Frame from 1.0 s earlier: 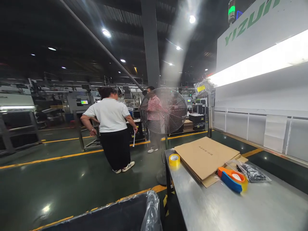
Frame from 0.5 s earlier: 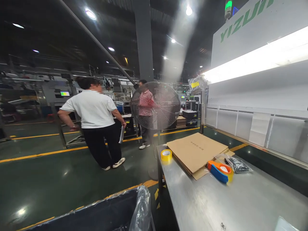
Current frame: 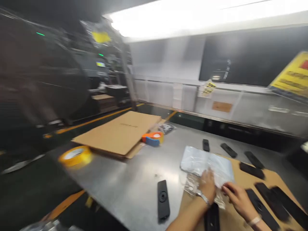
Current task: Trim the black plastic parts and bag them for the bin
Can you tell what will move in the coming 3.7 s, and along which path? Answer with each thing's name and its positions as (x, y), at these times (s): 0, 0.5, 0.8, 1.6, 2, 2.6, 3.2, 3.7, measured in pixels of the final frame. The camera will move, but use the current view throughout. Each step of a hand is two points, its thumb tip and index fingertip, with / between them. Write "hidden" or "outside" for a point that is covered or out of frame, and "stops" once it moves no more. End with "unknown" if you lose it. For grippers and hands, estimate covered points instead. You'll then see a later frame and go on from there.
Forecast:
clear plastic bag: (218, 196) (219, 199) (216, 210) outside outside (201, 225) (196, 217) outside
hollow black plastic shell: (212, 218) (212, 218) (212, 218) (212, 218) (212, 218) (212, 218) outside outside
left hand: (220, 187)/(217, 175) (220, 205)/(219, 214) (212, 206)/(211, 215) (190, 222)/(194, 226) (187, 220)/(192, 222) (193, 227)/(191, 229) (189, 219)/(189, 220) outside/(198, 228)
right hand: (221, 186)/(222, 192) (219, 213)/(225, 220) (223, 221)/(222, 225) (228, 228)/outside outside (209, 228)/outside outside outside

